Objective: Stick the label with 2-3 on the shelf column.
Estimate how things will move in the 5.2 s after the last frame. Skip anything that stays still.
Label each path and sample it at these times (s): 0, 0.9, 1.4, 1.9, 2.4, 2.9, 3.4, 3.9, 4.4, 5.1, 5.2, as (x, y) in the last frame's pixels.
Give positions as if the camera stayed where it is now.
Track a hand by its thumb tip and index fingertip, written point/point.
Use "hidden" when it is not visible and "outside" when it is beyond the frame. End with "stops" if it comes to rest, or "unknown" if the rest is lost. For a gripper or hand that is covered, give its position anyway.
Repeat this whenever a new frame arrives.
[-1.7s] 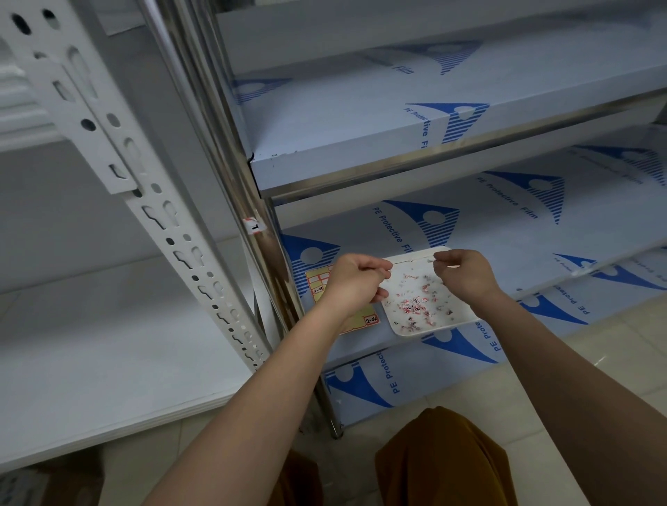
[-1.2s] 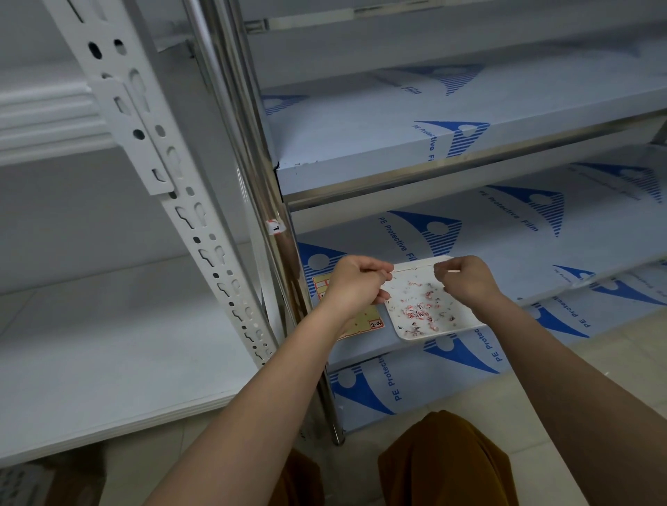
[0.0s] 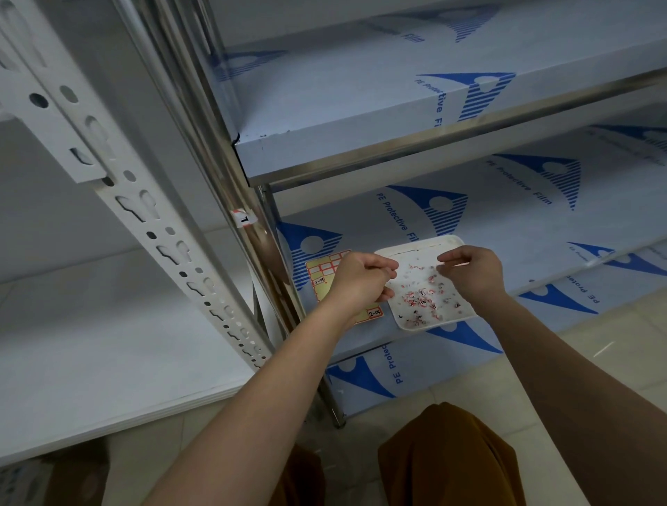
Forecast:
left hand: (383, 273)/(399, 266) (382, 245)/(374, 260) (307, 246)/(309, 243) (226, 227)/(219, 215) (235, 223)/(229, 204) (236, 223)/(228, 206) (231, 227)/(221, 213) stops
right hand: (443, 265)/(438, 260) (417, 228)/(407, 245) (335, 222)/(328, 214) (258, 215)/(252, 202) (244, 216)/(242, 201) (234, 214)/(243, 209) (235, 212)/(252, 209) (237, 216)/(252, 210) (244, 220)/(250, 210) (238, 216)/(251, 210) (239, 216)/(252, 209)

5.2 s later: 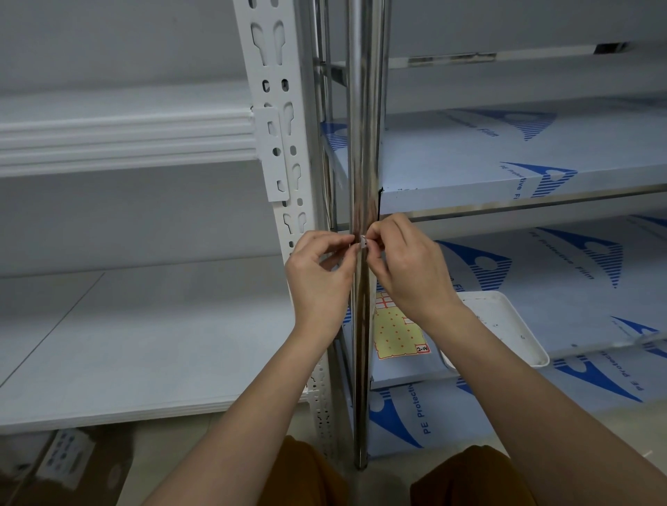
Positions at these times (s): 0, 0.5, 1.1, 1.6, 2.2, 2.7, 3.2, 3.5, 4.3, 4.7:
left hand: (357, 245)/(356, 234) (357, 246)/(358, 234) (368, 239)/(366, 231) (364, 235)/(364, 238) (361, 236)/(362, 241) (364, 235)/(366, 241) (359, 235)/(363, 243) (358, 235)/(361, 242) (351, 234)/(358, 240) (346, 230)/(352, 231)
right hand: (368, 239)/(372, 236) (371, 238)/(373, 238) (372, 254)/(380, 236) (362, 248)/(375, 229) (363, 251)/(376, 234) (367, 242)/(375, 230) (369, 242)/(377, 230) (368, 242)/(377, 230) (368, 242)/(375, 232) (380, 242)/(379, 228)

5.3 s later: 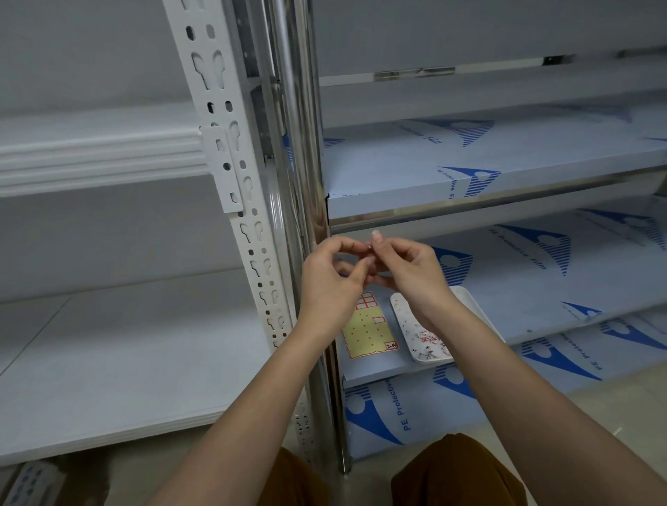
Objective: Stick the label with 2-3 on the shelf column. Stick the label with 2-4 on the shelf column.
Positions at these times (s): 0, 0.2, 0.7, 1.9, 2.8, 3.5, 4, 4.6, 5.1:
left hand: (372, 259)/(367, 249) (378, 258)/(382, 251) (384, 273)/(400, 258) (396, 282)/(404, 266) (402, 281)/(409, 269) (406, 283)/(412, 273) stops
right hand: (372, 236)/(359, 250) (380, 248)/(374, 251) (394, 258)/(399, 260) (429, 271)/(426, 269) (437, 275)/(438, 272) (440, 289)/(448, 291) (448, 293)/(444, 289) (454, 294)/(445, 291) (451, 297)/(441, 294)

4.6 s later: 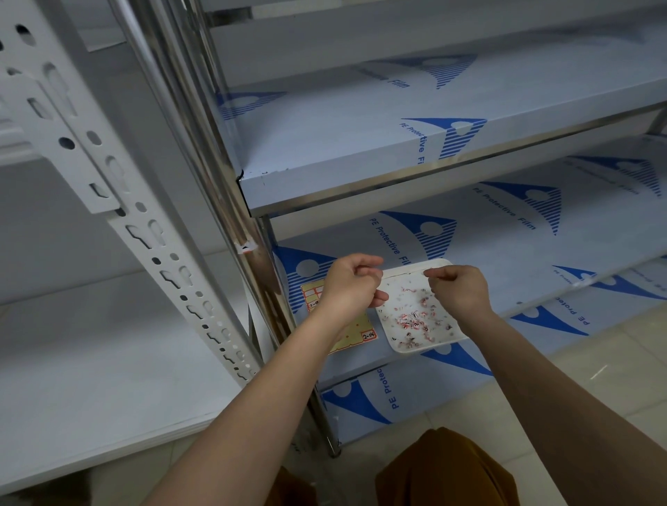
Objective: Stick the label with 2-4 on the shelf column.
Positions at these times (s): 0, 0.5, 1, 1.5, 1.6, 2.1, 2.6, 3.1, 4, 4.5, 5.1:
left hand: (373, 275)/(382, 260) (376, 274)/(383, 261) (376, 277)/(383, 263) (406, 273)/(405, 262) (419, 275)/(415, 261) (420, 270)/(421, 267) (407, 242)/(417, 269) (419, 261)/(423, 254) (424, 262)/(426, 259) (422, 268)/(426, 260) (400, 262)/(404, 257)
right hand: (435, 276)/(425, 272) (431, 280)/(420, 277) (427, 279)/(414, 268) (443, 252)/(418, 269) (446, 251)/(419, 269) (452, 250)/(425, 272) (462, 257)/(435, 275) (470, 258)/(444, 276) stops

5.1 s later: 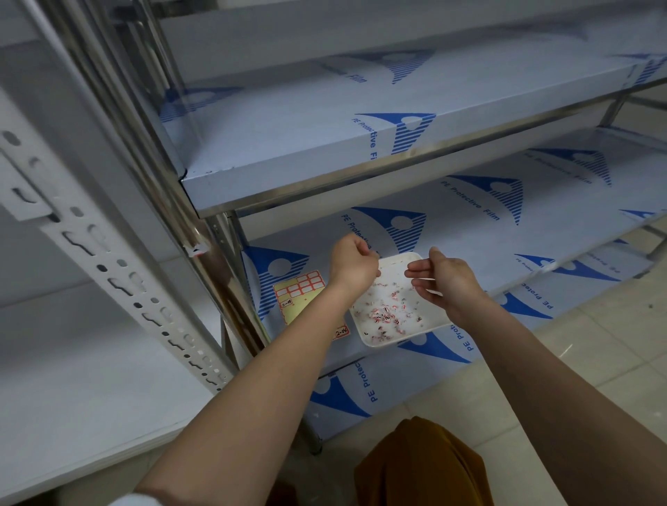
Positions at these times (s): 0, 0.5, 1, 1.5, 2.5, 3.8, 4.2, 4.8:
left hand: (366, 258)/(369, 253) (326, 235)/(335, 224) (240, 238)/(244, 220) (174, 260)/(147, 227) (194, 261)/(183, 224) (192, 264)/(191, 230) (194, 256)/(179, 231) (195, 252)/(182, 235)
right hand: (433, 250)/(409, 270) (388, 246)/(374, 240) (310, 228)/(307, 225) (223, 258)/(220, 223) (211, 282)/(207, 242) stops

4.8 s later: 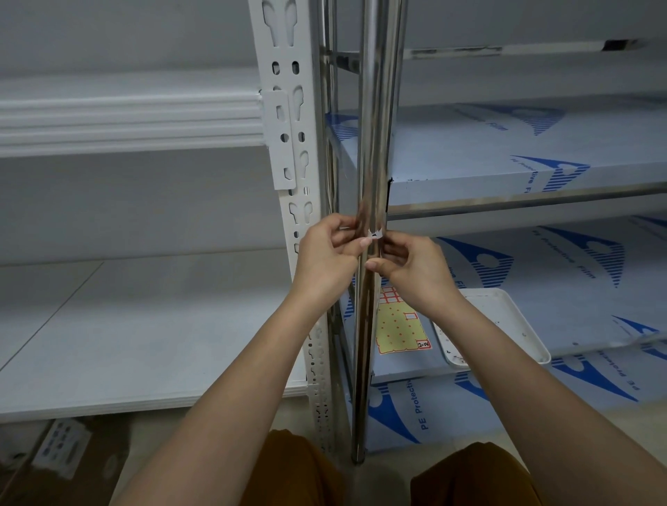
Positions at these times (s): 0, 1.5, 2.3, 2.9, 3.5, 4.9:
left hand: (366, 237)/(367, 221) (368, 224)/(367, 223) (364, 234)/(366, 224) (363, 236)/(365, 222) (360, 237)/(363, 207) (364, 229)/(362, 209)

